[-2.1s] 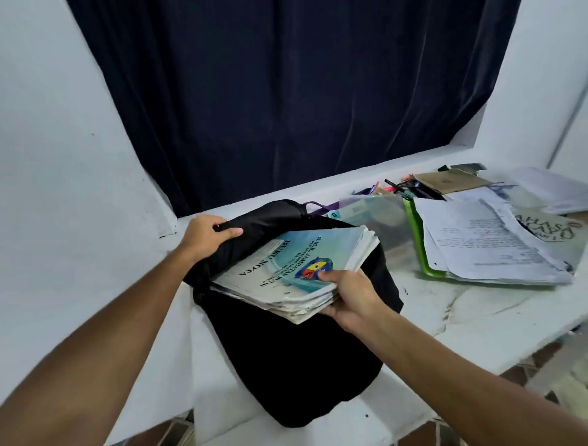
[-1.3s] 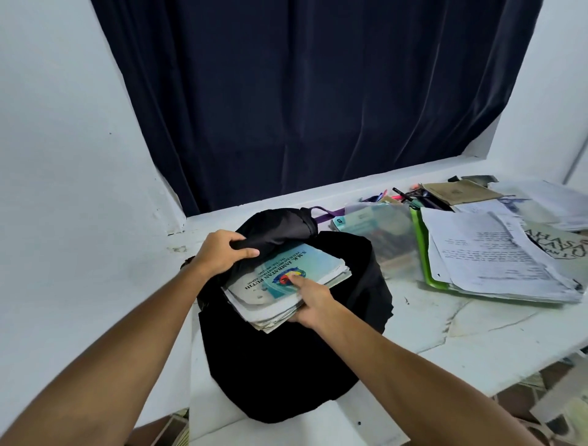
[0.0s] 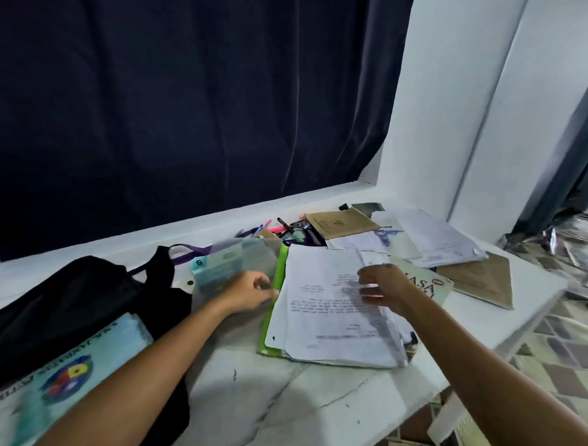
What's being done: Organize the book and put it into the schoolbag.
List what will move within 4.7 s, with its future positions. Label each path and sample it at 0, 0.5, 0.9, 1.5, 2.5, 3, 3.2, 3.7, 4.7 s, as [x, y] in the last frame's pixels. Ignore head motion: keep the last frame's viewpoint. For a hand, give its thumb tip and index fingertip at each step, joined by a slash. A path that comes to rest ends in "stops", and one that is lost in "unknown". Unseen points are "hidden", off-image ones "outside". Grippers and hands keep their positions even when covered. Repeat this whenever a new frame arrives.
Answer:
green folder with clear cover: [329, 306] [334, 306] [334, 308] [335, 310] [335, 309] [337, 262] stops
stack of lined school papers: [434, 236] [434, 236] [434, 236] [434, 236] [434, 236] [434, 236] [434, 236] [431, 236] [483, 212]
left hand: [277, 293]/[271, 288] [298, 288]/[282, 292] [293, 283]/[284, 291] [300, 286]/[291, 296] [316, 252]/[306, 249] [418, 243]/[414, 231] [426, 246]/[422, 233] [419, 244]/[409, 239] [430, 210]/[415, 220]
right hand: [360, 274]/[357, 278] [381, 284]/[380, 286] [388, 280]/[386, 281] [391, 283]/[386, 282] [396, 279]/[389, 279] [471, 223]/[467, 224] [464, 222]/[463, 223] [437, 228]/[431, 229] [507, 206]/[483, 206]

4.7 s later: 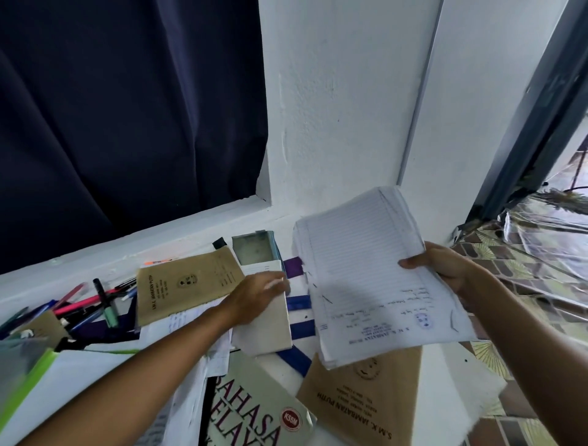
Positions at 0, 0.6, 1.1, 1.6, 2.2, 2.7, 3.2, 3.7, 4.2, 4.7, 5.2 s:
green folder with clear cover: [92, 400] [92, 400] [92, 400] [92, 400] [92, 400] outside outside outside outside outside outside
stack of lined school papers: [377, 276] [127, 372] outside outside outside stops
left hand: [292, 280]/[291, 278] [79, 360]/[80, 326] outside/[17, 418] outside outside outside outside outside outside outside outside
right hand: [407, 275]/[386, 255] [172, 352]/[182, 315] outside outside outside/[180, 422] [85, 435]/[129, 408] [117, 416]/[141, 413] [120, 412]/[132, 420] [123, 417]/[134, 423] [181, 401]/[182, 424] [183, 426]/outside

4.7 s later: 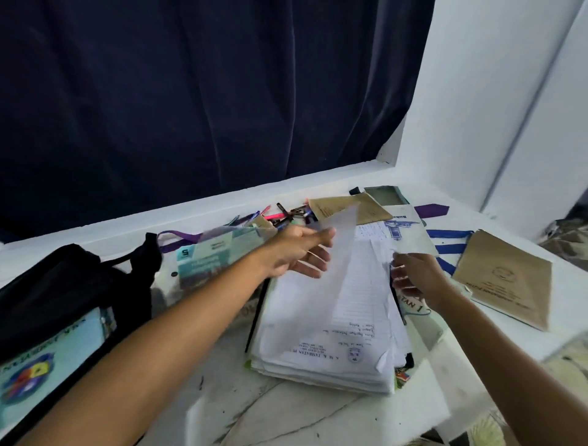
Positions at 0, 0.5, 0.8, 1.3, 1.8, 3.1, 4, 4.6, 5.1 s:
green folder with clear cover: [322, 313] [325, 310] [331, 310] [333, 289] [333, 197] [337, 207] [337, 216] [277, 171] [252, 250]
stack of lined school papers: [329, 308] [329, 308] [335, 308] [339, 287] [338, 200] [339, 211] [341, 220] [279, 182] [248, 255]
left hand: [335, 233]/[330, 249] [279, 276]/[273, 276] [295, 286]/[277, 283] [305, 264]/[298, 251] [291, 221]/[282, 195] [305, 223]/[290, 205] [305, 230]/[291, 224] [241, 233]/[220, 223] [172, 269]/[171, 257]
right hand: [393, 256]/[391, 270] [397, 268]/[393, 285] [383, 281]/[384, 288] [367, 279]/[386, 272] [366, 219]/[363, 193] [390, 158]/[370, 160] [357, 235]/[357, 218] [297, 208]/[298, 196] [308, 218]/[292, 217]

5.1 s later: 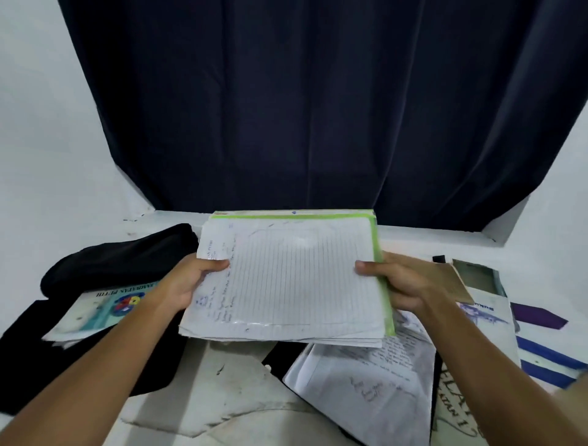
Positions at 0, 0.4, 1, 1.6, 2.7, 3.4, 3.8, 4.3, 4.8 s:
black schoolbag: [96, 336] [96, 336] [41, 353] [25, 350] [13, 331] [36, 319] [192, 278] stops
green folder with clear cover: [292, 276] [246, 284] [199, 283] [176, 311] [180, 279] [159, 287] stops
stack of lined school papers: [289, 279] [240, 285] [173, 280] [138, 305] [159, 275] [143, 286] [143, 286] [143, 286] hidden
black folder with clear cover: [363, 382] [363, 382] [363, 382] [363, 382] [363, 382] [363, 382] [363, 382] [361, 363] [349, 369]
left hand: [230, 267]/[236, 258] [184, 265]/[187, 259] [86, 279]/[97, 268] [117, 240]/[92, 246] [113, 219]/[84, 224] [126, 231]/[116, 224] [253, 284]/[249, 277] [341, 353]/[346, 320] [332, 335]/[336, 330]
right hand: [350, 266]/[341, 261] [292, 295]/[289, 267] [169, 313]/[172, 299] [42, 360]/[123, 328] [105, 283]/[144, 285] [62, 297]/[93, 310] [281, 297]/[277, 295] [437, 381]/[432, 379] [425, 381]/[427, 392]

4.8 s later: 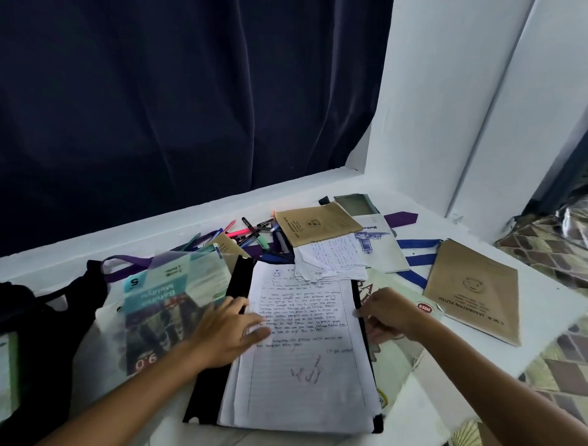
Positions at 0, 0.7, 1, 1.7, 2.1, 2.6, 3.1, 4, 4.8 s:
black folder with clear cover: [294, 345] [297, 318] stops
bundle of folded handwritten notes: [330, 259] [327, 261] [325, 259] [407, 251] [408, 230] [409, 238] [401, 250] [268, 262] [278, 308]
left hand: [268, 328]/[266, 314] [292, 225]/[287, 236] [299, 231]/[293, 235] [347, 218]/[338, 223] [387, 224]/[386, 211] [388, 243]/[380, 230] [387, 267]/[377, 245] [214, 330]/[183, 301] [183, 313]/[184, 308]
right hand: [358, 315]/[362, 323] [352, 245]/[359, 248] [340, 249]/[345, 249] [423, 243]/[412, 235] [421, 233]/[427, 227] [434, 234]/[424, 244] [413, 268]/[412, 273] [283, 266]/[275, 254] [285, 309]/[276, 308]

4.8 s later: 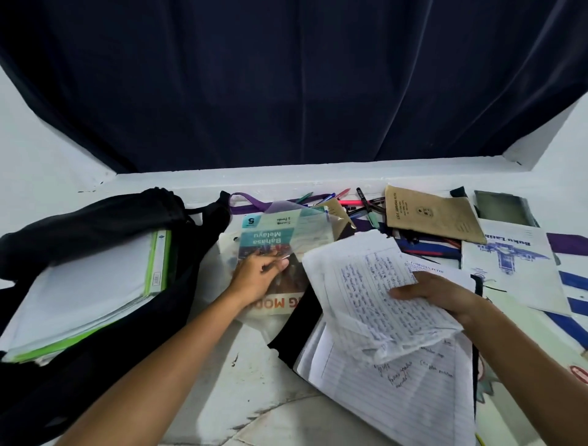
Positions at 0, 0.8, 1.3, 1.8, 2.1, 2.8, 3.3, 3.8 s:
black folder with clear cover: [386, 363] [386, 363] [386, 363] [386, 363] [386, 363] [383, 336] [398, 345] [418, 365]
bundle of folded handwritten notes: [377, 294] [298, 258] [285, 248] [269, 243] [267, 245] [268, 254] [269, 236] [373, 275]
left hand: [285, 262]/[286, 258] [285, 252]/[286, 259] [290, 249]/[291, 246] [286, 247]/[289, 242] [285, 253]/[288, 248] [249, 228]/[239, 238] [258, 218]/[248, 211] [414, 274]/[412, 262]
right hand: [388, 300]/[375, 293] [302, 256]/[301, 259] [306, 273]/[295, 262] [289, 268]/[276, 258] [289, 269]/[276, 261] [395, 264]/[382, 268] [417, 258]/[403, 259] [470, 265]/[454, 268]

